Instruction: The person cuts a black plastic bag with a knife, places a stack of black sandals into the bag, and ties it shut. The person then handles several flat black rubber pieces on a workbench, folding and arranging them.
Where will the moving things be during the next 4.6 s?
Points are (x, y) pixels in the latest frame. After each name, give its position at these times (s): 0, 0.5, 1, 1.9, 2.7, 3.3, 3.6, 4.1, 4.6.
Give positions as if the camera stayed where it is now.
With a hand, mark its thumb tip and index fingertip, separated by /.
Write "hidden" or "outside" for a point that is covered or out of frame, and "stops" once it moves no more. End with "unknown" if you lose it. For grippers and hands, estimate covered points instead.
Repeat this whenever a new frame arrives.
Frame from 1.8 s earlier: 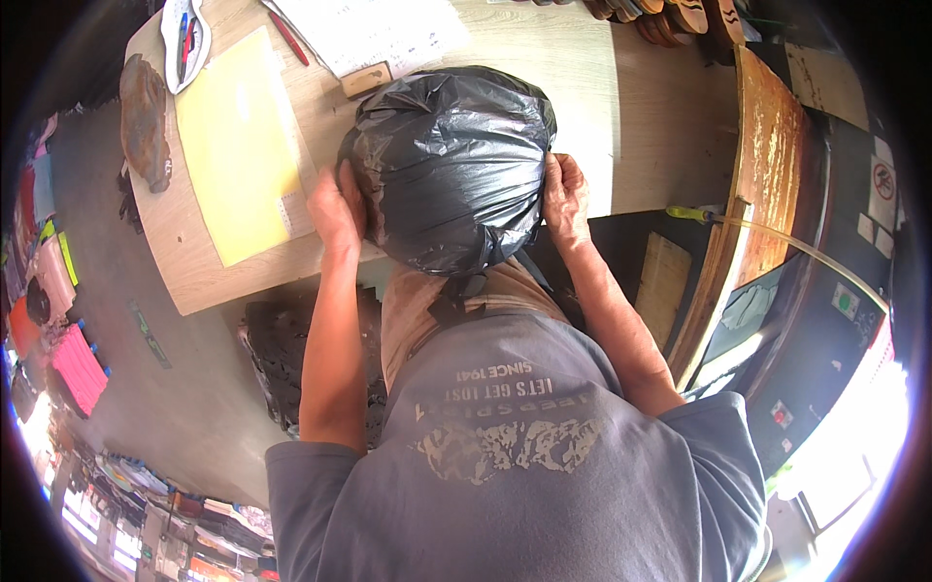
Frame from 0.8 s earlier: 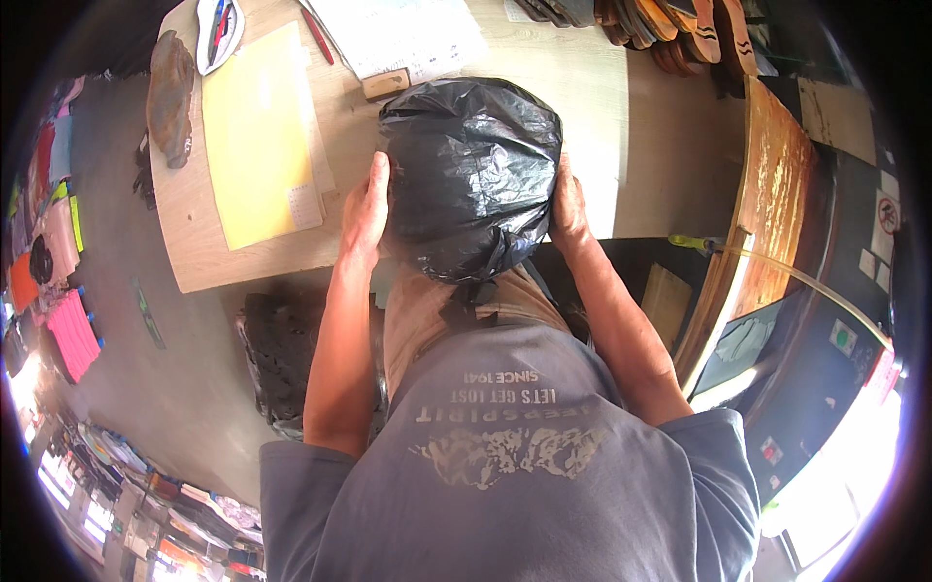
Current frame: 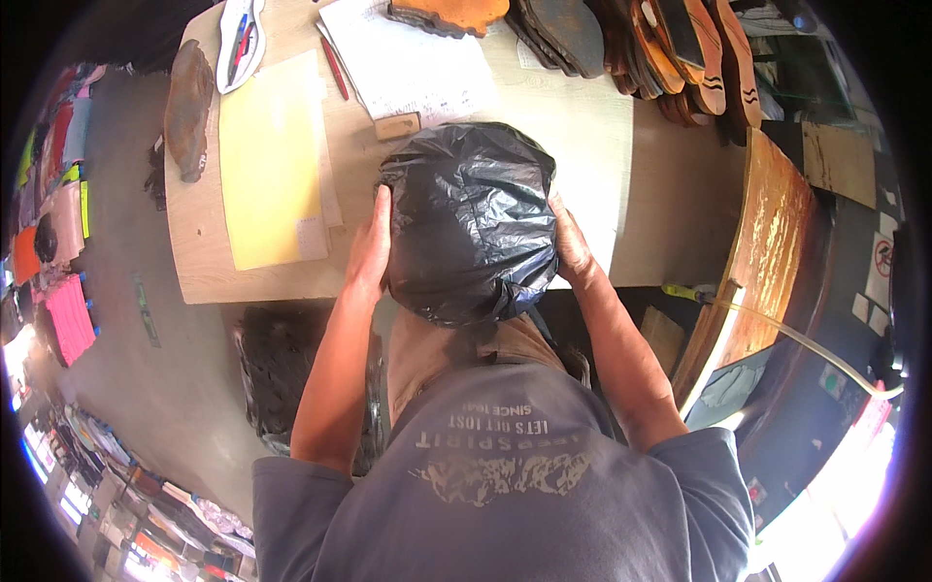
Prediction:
filled black plastic bag: (470, 221) (478, 232) (480, 216) (489, 199) (496, 189) (472, 209) (475, 213) (498, 296) (619, 334)
left hand: (375, 187)/(402, 204) (380, 185)/(419, 198) (369, 168)/(421, 181) (499, 271)/(501, 194) (507, 282)/(507, 205) (489, 286)/(463, 246) (468, 289)/(471, 284) (556, 402)/(559, 382) (682, 345)/(652, 271)
right hand: (553, 186)/(517, 200) (561, 190)/(524, 194) (563, 180)/(534, 179) (553, 279)/(509, 235) (502, 72)/(500, 71) (468, 209)/(475, 181) (464, 208)/(473, 177) (525, 229)/(510, 162) (649, 308)/(645, 278)

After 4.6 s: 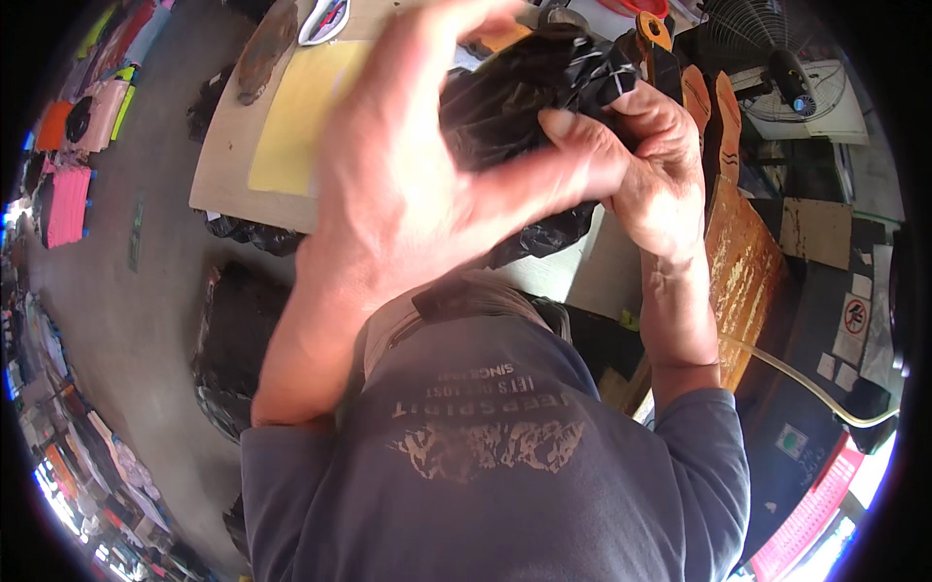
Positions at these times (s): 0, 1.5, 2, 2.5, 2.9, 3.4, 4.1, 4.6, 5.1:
filled black plastic bag: (524, 131) (449, 203) (308, 122) (291, 139) (287, 134) (283, 128) (292, 103) (296, 96) (300, 90)
left hand: (582, 171)/(519, 46) (402, 195)/(354, 156) (245, 140)/(250, 143) (249, 142)/(248, 142) (243, 142)/(245, 141) (234, 144)/(243, 142) (247, 113)/(252, 112) (254, 98)/(260, 100) (224, 179)/(236, 170)
right hand: (545, 119)/(543, 105) (455, 146)/(442, 116) (316, 64)/(301, 51) (264, 99)/(269, 80) (258, 87)/(265, 68) (244, 99)/(264, 70) (274, 19)/(267, 34) (250, 46)/(276, 32) (278, 106)/(330, 36)

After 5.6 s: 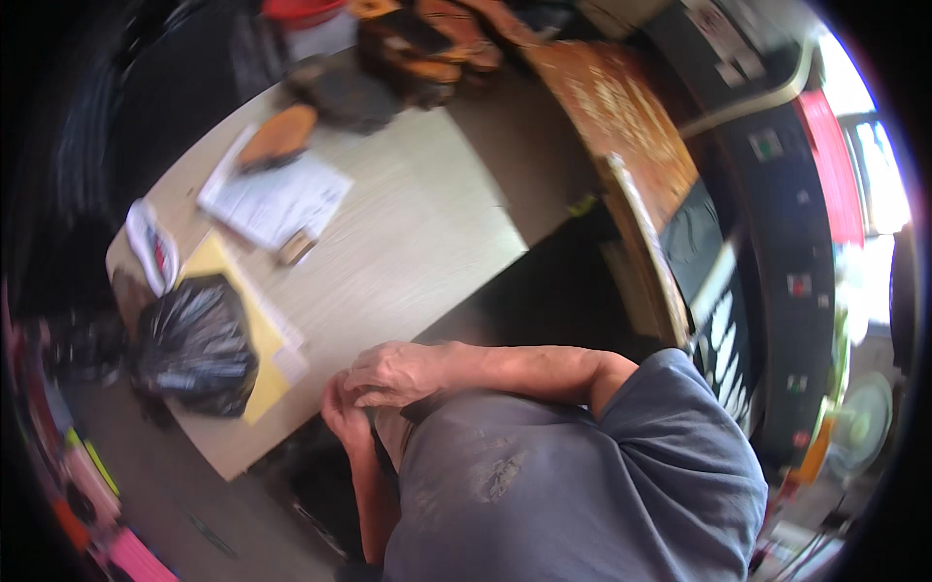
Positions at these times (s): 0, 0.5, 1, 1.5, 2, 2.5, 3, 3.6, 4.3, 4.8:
black rubber sheet with cutouts: (728, 356) (728, 356) (730, 346) (743, 348) (743, 360) (743, 362) (744, 352) (751, 477) (737, 349) (718, 352)
sliding wooden press tray: (641, 189) (712, 294) (731, 411) stops
left hand: (338, 378)/(345, 372) (626, 247)/(624, 235) (664, 276)/(667, 269) (661, 261)/(659, 259) (705, 301)/(706, 272) (719, 282)/(709, 287) (709, 424)/(706, 422) (741, 376)/(728, 367) (725, 321)/(718, 336) (707, 304)/(697, 306)
right hand: (368, 405)/(360, 389) (661, 296)/(667, 288) (689, 337)/(705, 339) (696, 368)/(708, 363) (718, 425)/(732, 430) (722, 441)/(735, 440) (712, 364)/(719, 347) (777, 556)/(782, 551) (781, 462)/(780, 456) (726, 419)/(729, 420)

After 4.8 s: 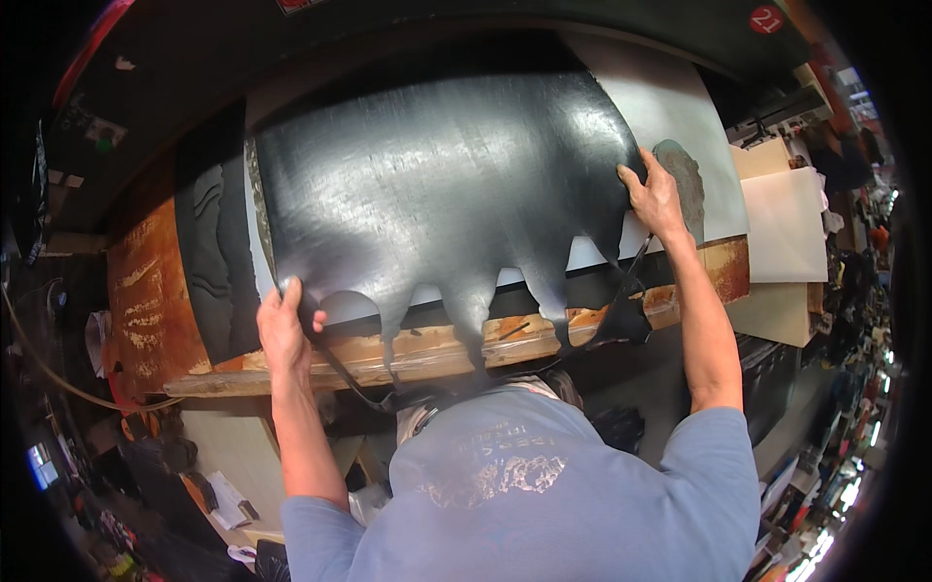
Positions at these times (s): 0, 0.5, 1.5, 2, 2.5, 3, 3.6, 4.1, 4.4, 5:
black rubber sheet with cutouts: (444, 182) (452, 180) (459, 177) (453, 191) (452, 189) (462, 149) stops
sole-shaped metal cutting die: (681, 186) (681, 186) (681, 186) (681, 186) (678, 174) (387, 208) (319, 205) (325, 196) (307, 190) (313, 179)
left hand: (293, 274)/(301, 282) (300, 235)/(305, 243) (278, 226)/(284, 236) (276, 238)/(268, 235) (305, 260)/(296, 240) (309, 266)/(294, 238) (293, 273)/(277, 242) (307, 266)/(291, 230) (250, 292)/(230, 273) (185, 413)/(177, 411)
right hand: (622, 172)/(636, 153) (631, 182)/(652, 149) (650, 292)/(650, 289) (683, 223)/(709, 191) (676, 195)/(693, 162) (434, 253)/(411, 166) (402, 216)/(321, 216) (362, 264)/(347, 200) (357, 243)/(339, 179) (354, 235)/(341, 170)

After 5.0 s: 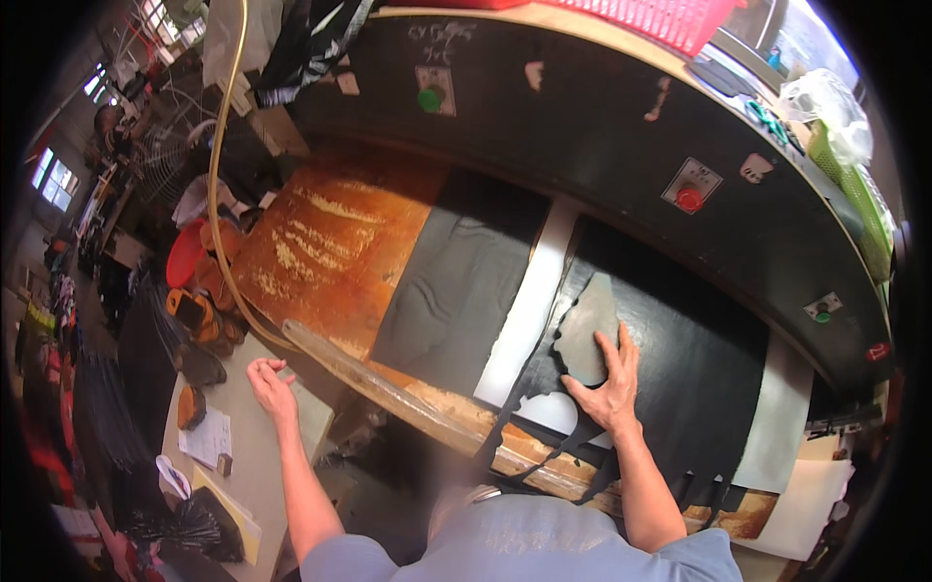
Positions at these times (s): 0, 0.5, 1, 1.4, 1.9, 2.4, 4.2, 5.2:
sole-shaped metal cutting die: (588, 330) (586, 329) (585, 327) (585, 333) (581, 320) (577, 315) (716, 298) (648, 237)
green air blow gun with hose: hidden (305, 392) outside outside outside stops
left hand: (272, 360)/(262, 349) (235, 348)/(243, 349) unknown
right hand: (570, 380)/(599, 334) (564, 378)/(593, 332) (558, 378)/(588, 332) (555, 376)/(584, 333) (547, 368)/(580, 324) (543, 359)/(576, 315) (839, 399)/(842, 394) (619, 299)/(658, 259)

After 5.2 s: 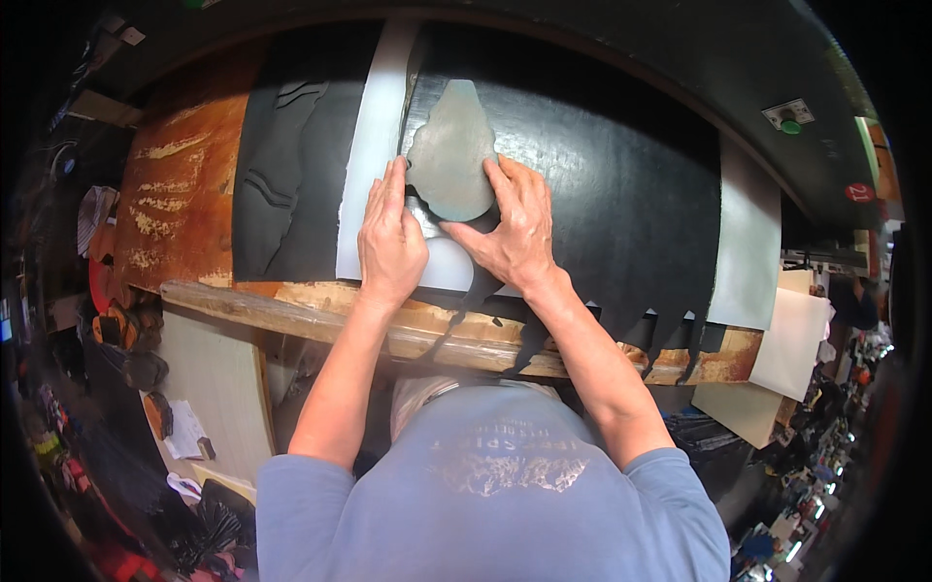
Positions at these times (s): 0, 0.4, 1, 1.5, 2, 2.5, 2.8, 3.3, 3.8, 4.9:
black rubber sheet with cutouts: (561, 175) (561, 175) (561, 175) (561, 175) (561, 175) (561, 175) (561, 175) (511, 241) (501, 232) (512, 287)
sole-shaped metal cutting die: (453, 153) (453, 145) hidden hidden hidden (408, 224) (491, 242) (477, 237) (448, 226) hidden
sliding wooden press tray: (459, 335) (459, 335) (491, 259) (493, 228) (470, 267) (445, 370) (445, 370) (445, 370) (445, 370) (499, 342)
left hand: (401, 210)/(397, 158) (397, 220)/(384, 173) (473, 260)/(456, 275) (469, 244)/(450, 256) (465, 277)/(452, 281) (369, 253)/(366, 210) (375, 251)/(369, 212) (413, 268)/(393, 220) (401, 262)/(385, 220) (447, 320)/(431, 328)
right hand: (454, 225)/(489, 164) (458, 231)/(489, 165) (801, 201)/(786, 199) (656, 252)/(655, 265) (563, 238)/(570, 235) (386, 265)/(404, 208) (497, 298)/(511, 220) (471, 288)/(468, 240) (444, 277)/(440, 229) (593, 307)/(596, 311)

